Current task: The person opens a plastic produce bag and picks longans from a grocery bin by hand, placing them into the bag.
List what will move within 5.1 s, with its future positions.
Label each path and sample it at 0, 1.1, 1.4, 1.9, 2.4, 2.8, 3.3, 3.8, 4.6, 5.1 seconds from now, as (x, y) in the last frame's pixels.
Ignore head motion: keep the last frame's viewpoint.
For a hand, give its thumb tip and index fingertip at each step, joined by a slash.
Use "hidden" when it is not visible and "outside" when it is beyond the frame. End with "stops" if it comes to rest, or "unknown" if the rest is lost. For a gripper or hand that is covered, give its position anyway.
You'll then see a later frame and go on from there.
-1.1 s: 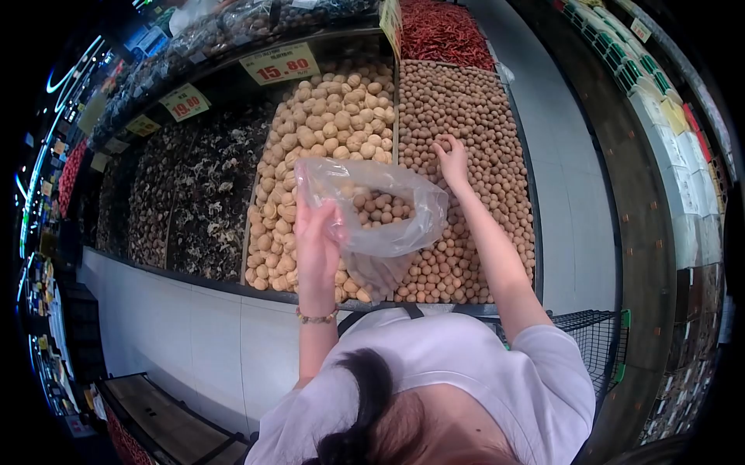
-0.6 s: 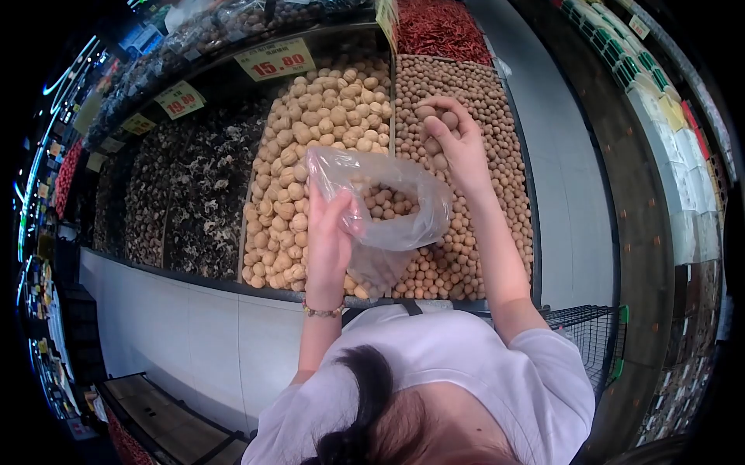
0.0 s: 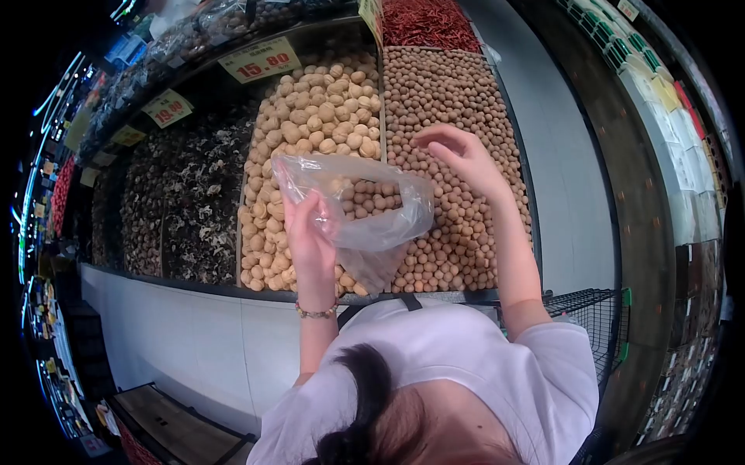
handful of longans: hidden hidden hidden (456, 146) (361, 195) hidden hidden hidden hidden hidden
handful of longans: hidden hidden hidden hidden hidden hidden hidden hidden (444, 164) (354, 187)
left hand: (313, 193)/(296, 167) (320, 196)/(297, 165) (324, 195)/(299, 160) (319, 195)/(296, 166) (331, 199)/(305, 164) (315, 197)/(290, 168) (316, 194)/(292, 162) (314, 196)/(290, 163) (313, 198)/(291, 168) (323, 198)/(310, 168)
right hand: (429, 152)/(416, 136) (444, 162)/(451, 154) (436, 169)/(441, 159) (446, 147)/(449, 143) (353, 207)/(348, 188) (425, 132)/(414, 128) (429, 192)/(437, 169) (425, 187)/(430, 166) (439, 161)/(441, 154) (350, 196)/(342, 177)

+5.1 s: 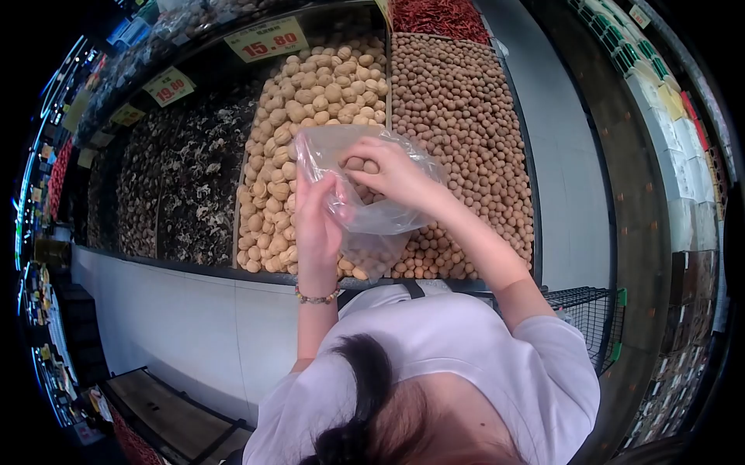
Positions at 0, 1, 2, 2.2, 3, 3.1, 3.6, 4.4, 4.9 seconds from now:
left hand: (330, 174)/(318, 144) (318, 183)/(298, 145) (327, 178)/(308, 144) (315, 179)/(296, 148) (324, 195)/(305, 153) (335, 198)/(315, 155) (332, 200)/(319, 157) (330, 194)/(320, 156) (330, 194)/(319, 153)
right hand: (358, 174)/(350, 155) (407, 154)/(409, 138) (355, 191)/(350, 178) (373, 181)/(359, 156) (370, 186)/(363, 186) (360, 170)/(351, 163) (348, 181)/(341, 166) (361, 168)/(350, 157) (353, 167)/(353, 152)

